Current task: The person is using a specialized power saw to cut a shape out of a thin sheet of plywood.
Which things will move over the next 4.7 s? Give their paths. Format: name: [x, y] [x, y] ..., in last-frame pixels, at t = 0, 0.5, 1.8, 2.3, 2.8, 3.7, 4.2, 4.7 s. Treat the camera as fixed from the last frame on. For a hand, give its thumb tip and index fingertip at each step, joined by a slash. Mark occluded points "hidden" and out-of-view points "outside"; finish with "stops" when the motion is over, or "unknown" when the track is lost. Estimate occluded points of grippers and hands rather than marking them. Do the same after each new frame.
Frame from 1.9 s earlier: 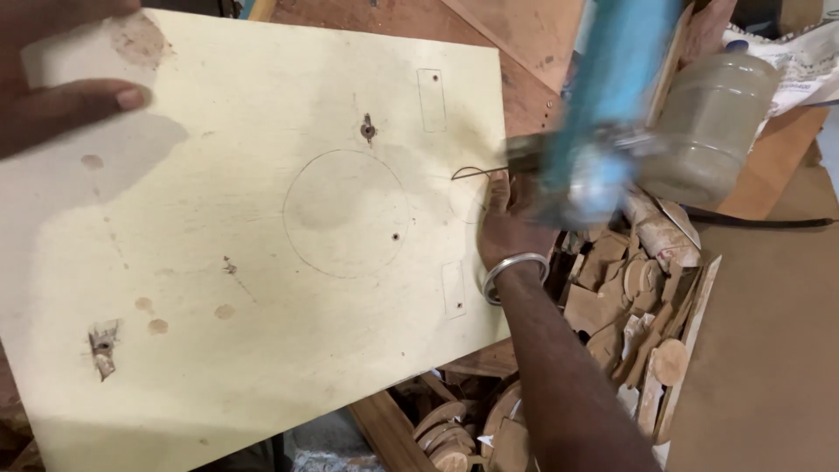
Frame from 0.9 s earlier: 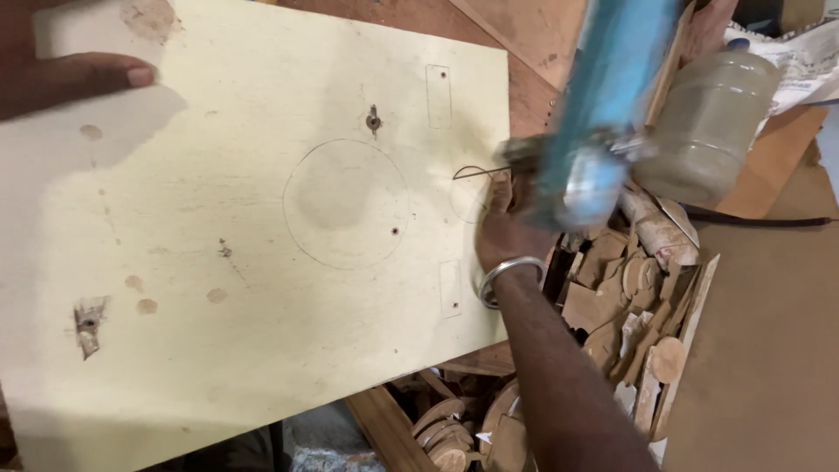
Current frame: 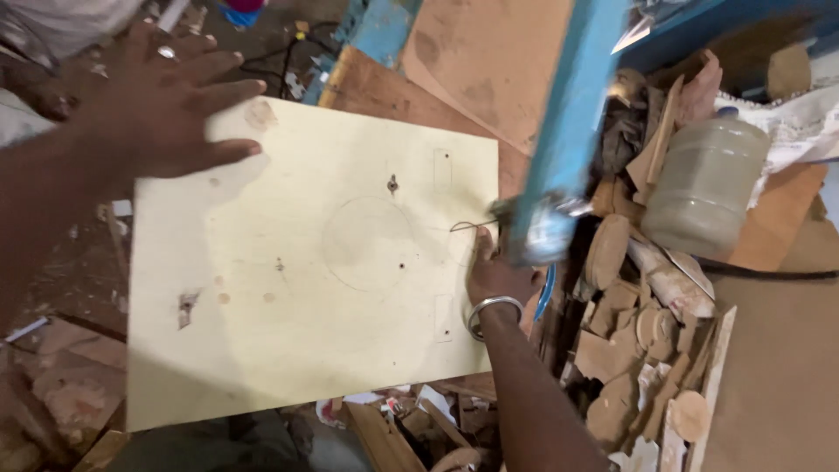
pale yellow plywood sheet: [319, 245] [322, 235] [333, 234] [334, 230] [339, 229] [341, 223] [342, 220] [345, 216]
left hand: [242, 156]/[252, 92] [365, 402]/[377, 301] [388, 389]/[397, 313] [384, 389]/[401, 311] [381, 389]/[400, 309] [375, 383]/[398, 307] [365, 384]/[399, 305] [362, 379]/[397, 302]
right hand: [479, 236]/[501, 245] [476, 223]/[504, 231] [486, 198]/[500, 170] [490, 201]/[507, 172] [495, 202]/[510, 174] [494, 214]/[512, 190] stops

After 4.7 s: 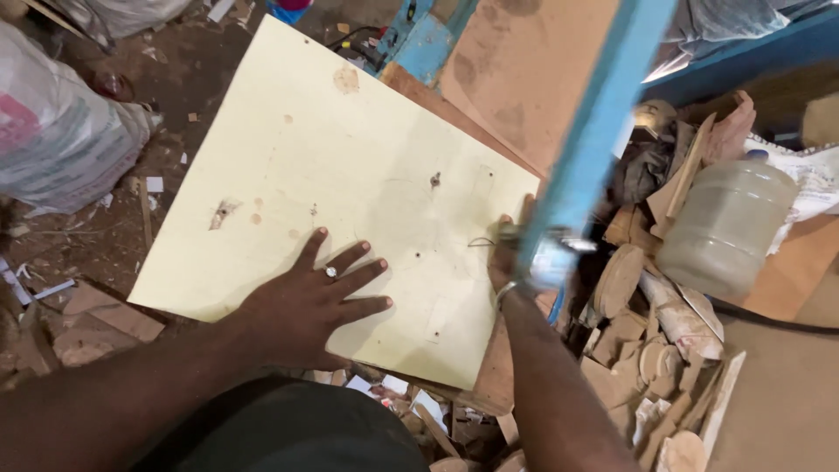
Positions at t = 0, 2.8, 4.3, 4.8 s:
pale yellow plywood sheet: [351, 207] [371, 191] [382, 173] [383, 164]
left hand: [346, 375]/[392, 301] [343, 351]/[399, 283] [328, 328]/[397, 267] [320, 318]/[393, 262]
right hand: [510, 221]/[533, 198] [513, 232]/[539, 218] [536, 255]/[532, 243] [532, 267]/[530, 259]

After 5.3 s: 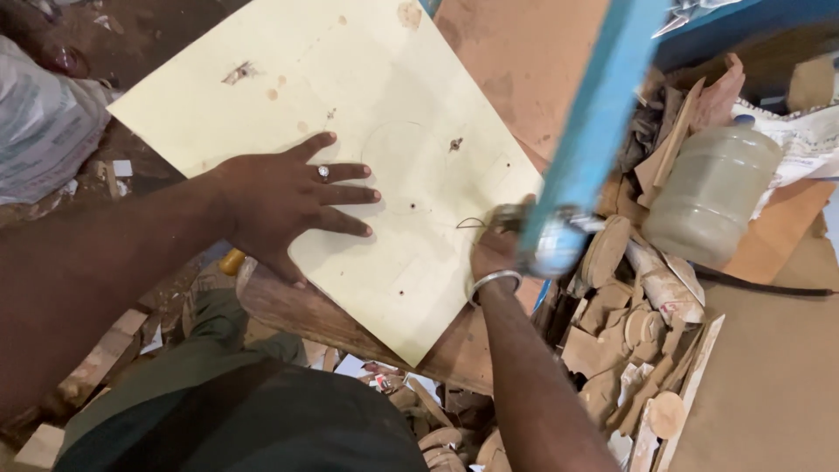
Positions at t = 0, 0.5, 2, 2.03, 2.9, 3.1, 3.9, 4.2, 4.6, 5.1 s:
pale yellow plywood sheet: [366, 131] [372, 128] [394, 131] [396, 131] [393, 128] [400, 128] [402, 126] [408, 125] stops
left hand: [296, 297]/[374, 234] [298, 290]/[377, 230] [308, 264]/[396, 218] [310, 263]/[399, 218] [325, 252]/[415, 208] [320, 245]/[410, 205] [324, 243]/[417, 201] [320, 235]/[416, 199] stops
right hand: [527, 221]/[523, 217] [521, 234]/[525, 221] [524, 247]/[527, 232] [519, 253]/[522, 238] [489, 280]/[500, 275] [487, 263]/[500, 262] [476, 259]/[482, 257] [479, 265]/[485, 264] [479, 257]/[486, 256] [481, 244]/[489, 245]

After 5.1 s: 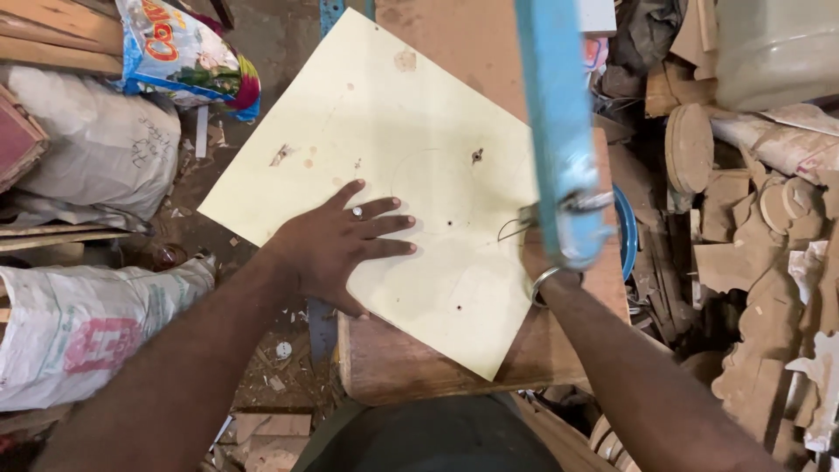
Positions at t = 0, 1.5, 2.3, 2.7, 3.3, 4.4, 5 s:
pale yellow plywood sheet: [396, 170] [392, 163] [389, 168] [387, 164] [392, 161] [399, 157] [411, 150]
left hand: [355, 318]/[417, 245] [353, 323]/[401, 247] [433, 262]/[415, 218] [428, 257]/[407, 214] [424, 253]/[408, 208] [426, 248]/[412, 201] [425, 246]/[412, 198]
right hand: [528, 222]/[539, 217] [527, 209]/[571, 199] [522, 193]/[540, 160] [524, 185]/[545, 156] [533, 187]/[557, 155] [551, 193]/[569, 162] [582, 191]/[577, 181]

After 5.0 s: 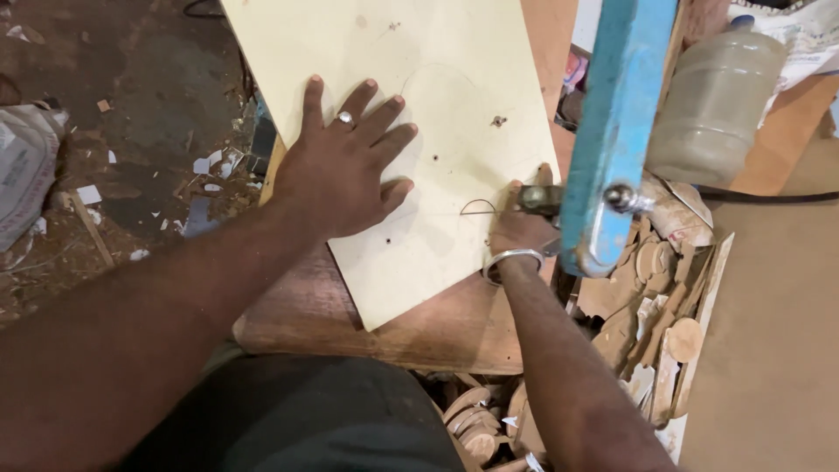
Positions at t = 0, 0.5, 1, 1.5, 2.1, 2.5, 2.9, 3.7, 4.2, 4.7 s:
pale yellow plywood sheet: [406, 76] [409, 75] [415, 77] [421, 81] [426, 87] [432, 86] [431, 89] [436, 91] [443, 93] [445, 93]
left hand: [400, 184]/[402, 125] [405, 179]/[409, 120] [408, 182]/[415, 121] [410, 178]/[419, 119] [415, 178]/[423, 118] [421, 177]/[433, 118] [429, 173]/[442, 118] stops
right hand: [544, 195]/[541, 184] [540, 201]/[533, 192] [539, 209]/[534, 199] [536, 218]/[534, 210] [539, 238]/[540, 223] [495, 236]/[500, 230] [474, 230]/[476, 225] [484, 261]/[480, 251] [492, 283]/[485, 268] [500, 287]/[490, 268]

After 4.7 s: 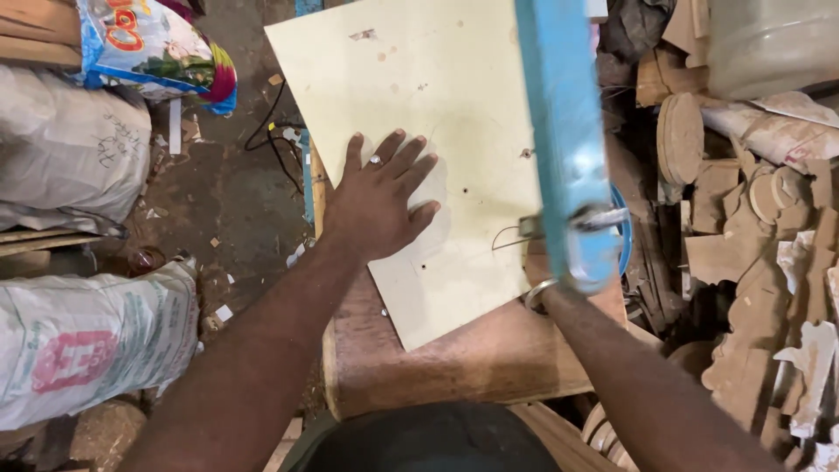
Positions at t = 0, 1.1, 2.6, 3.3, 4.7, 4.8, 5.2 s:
pale yellow plywood sheet: [434, 127] [440, 127] [444, 125] [462, 125] [456, 133] [454, 133] [449, 124]
left hand: [433, 206]/[429, 157] [433, 201]/[432, 152] [426, 193]/[429, 147] [449, 222]/[415, 179] [455, 240]/[419, 197] [449, 238]/[413, 194] [445, 239]/[412, 192]
right hand: [565, 279]/[551, 262] [568, 230]/[550, 210] [539, 227]/[574, 206] [519, 205]/[554, 173] [562, 212]/[565, 168] [561, 210]/[565, 167] [563, 204]/[569, 164]

